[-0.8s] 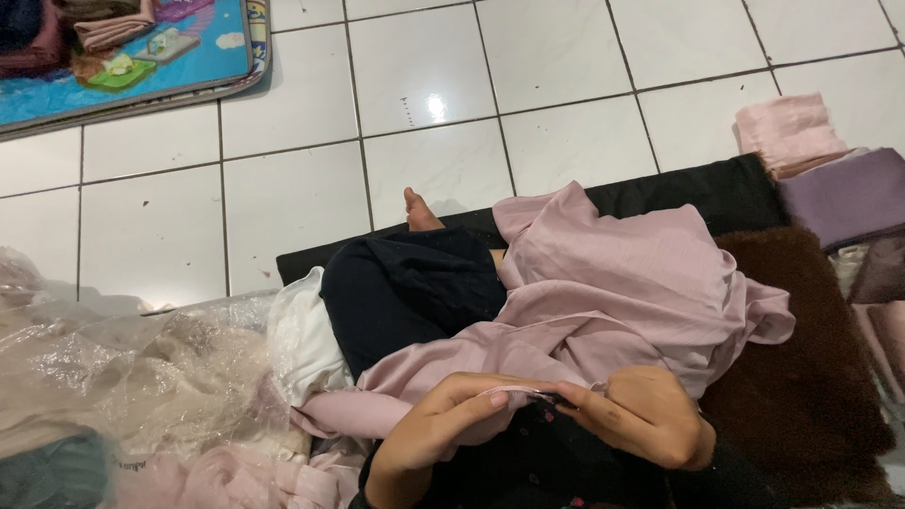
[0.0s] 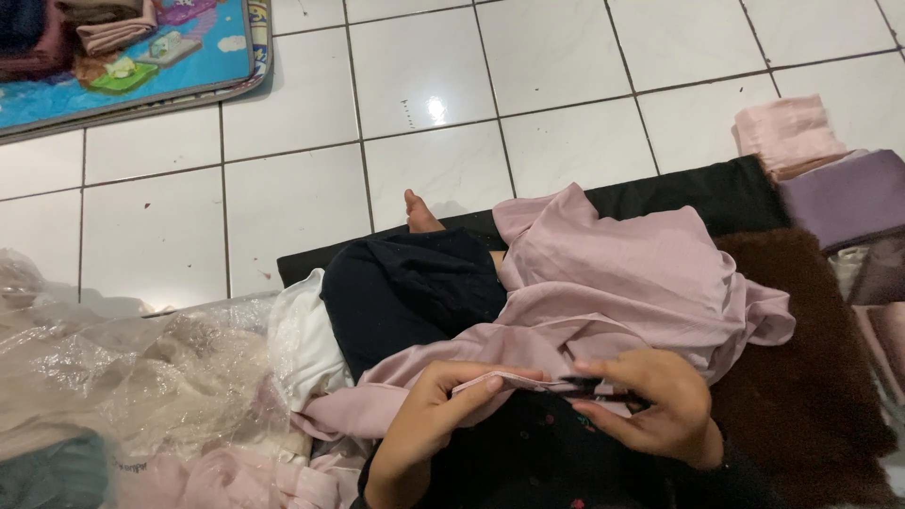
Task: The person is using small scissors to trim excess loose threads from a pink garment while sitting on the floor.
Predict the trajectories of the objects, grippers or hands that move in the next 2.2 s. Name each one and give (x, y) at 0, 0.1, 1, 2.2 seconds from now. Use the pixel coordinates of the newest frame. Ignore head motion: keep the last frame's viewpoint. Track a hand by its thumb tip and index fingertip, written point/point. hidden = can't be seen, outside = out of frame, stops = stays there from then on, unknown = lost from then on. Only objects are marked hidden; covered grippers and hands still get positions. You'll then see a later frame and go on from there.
small black scissors: (594, 392) (569, 402) (542, 381) (535, 384)
right hand: (576, 409)/(583, 365) (572, 408)/(573, 375) (561, 391)/(559, 369) (557, 388)/(552, 368)

